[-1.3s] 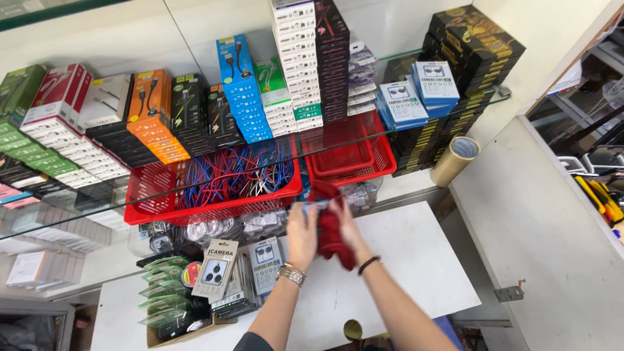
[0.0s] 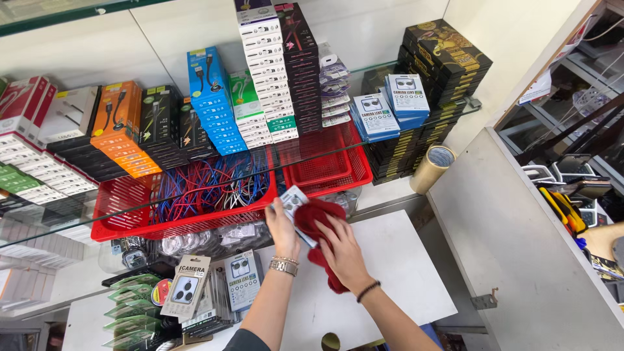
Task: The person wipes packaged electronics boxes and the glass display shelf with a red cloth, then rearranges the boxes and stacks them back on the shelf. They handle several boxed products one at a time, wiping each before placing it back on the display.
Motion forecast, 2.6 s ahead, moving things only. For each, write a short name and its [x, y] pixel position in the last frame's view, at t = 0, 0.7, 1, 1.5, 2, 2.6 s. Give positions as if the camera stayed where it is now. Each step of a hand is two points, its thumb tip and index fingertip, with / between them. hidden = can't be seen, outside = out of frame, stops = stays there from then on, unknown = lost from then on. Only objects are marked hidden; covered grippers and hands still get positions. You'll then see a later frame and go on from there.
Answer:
red cloth: [324, 234] [353, 265] [353, 265] [353, 265] [353, 265] [332, 246]
blue and white camera lens box: [299, 214] [373, 118] [374, 115] stops
blue and white camera lens box: [243, 279] [243, 279] [243, 279] [243, 279] [256, 256] [285, 230]
left hand: [277, 201]/[284, 201] [352, 134]/[338, 124] [364, 139]/[350, 123] [269, 211]/[273, 209] [252, 235]/[231, 229] [272, 213]/[284, 208]
right hand: [321, 243]/[320, 223] [392, 137]/[381, 143] [392, 137]/[381, 147] [285, 262]/[290, 251] [282, 263]/[286, 259] [337, 233]/[341, 214]

